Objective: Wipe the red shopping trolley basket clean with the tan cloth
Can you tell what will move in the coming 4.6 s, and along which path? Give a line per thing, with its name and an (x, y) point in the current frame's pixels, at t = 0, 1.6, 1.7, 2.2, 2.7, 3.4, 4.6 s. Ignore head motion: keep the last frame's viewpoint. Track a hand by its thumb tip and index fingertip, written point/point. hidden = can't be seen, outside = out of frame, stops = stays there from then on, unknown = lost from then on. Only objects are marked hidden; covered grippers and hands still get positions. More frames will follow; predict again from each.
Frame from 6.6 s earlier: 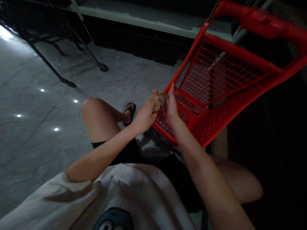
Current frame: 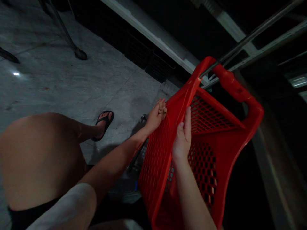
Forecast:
red shopping trolley: (194, 147) (192, 138) (192, 136) (191, 137) (195, 136) (197, 143) (194, 134)
tan cloth: (163, 109) (153, 117) (155, 119) (156, 125) hidden hidden (135, 182)
left hand: (164, 110)/(168, 99) (155, 114)/(156, 108) (155, 118)/(158, 112) (159, 125)/(153, 111) (155, 150)/(160, 141) (160, 151)/(166, 139) (136, 179)/(143, 161)
right hand: (181, 122)/(189, 107) (179, 120)/(187, 103) (179, 119)/(187, 102) (178, 124)/(187, 106) (180, 120)/(189, 104) (181, 123)/(188, 105) (180, 110)/(185, 93)

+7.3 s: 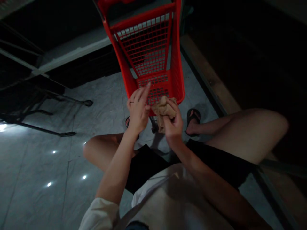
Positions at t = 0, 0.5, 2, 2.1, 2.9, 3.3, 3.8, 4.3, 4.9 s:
red shopping trolley: (149, 57) (155, 56) (162, 48) (163, 48) (161, 43) (149, 44) (141, 53) (134, 62) (119, 65)
tan cloth: (164, 111) (163, 112) hidden (194, 99) (196, 83) (196, 76) (189, 85) (178, 93) (163, 104)
left hand: (150, 107)/(151, 86) (161, 96)/(154, 104) (185, 94)/(175, 97) (183, 95)/(174, 99) (173, 99)/(180, 86) (169, 90)/(163, 91) (163, 102)/(154, 104) (164, 110)/(153, 109) (144, 112)/(138, 114)
right hand: (163, 115)/(164, 102) (159, 112)/(162, 109) unknown

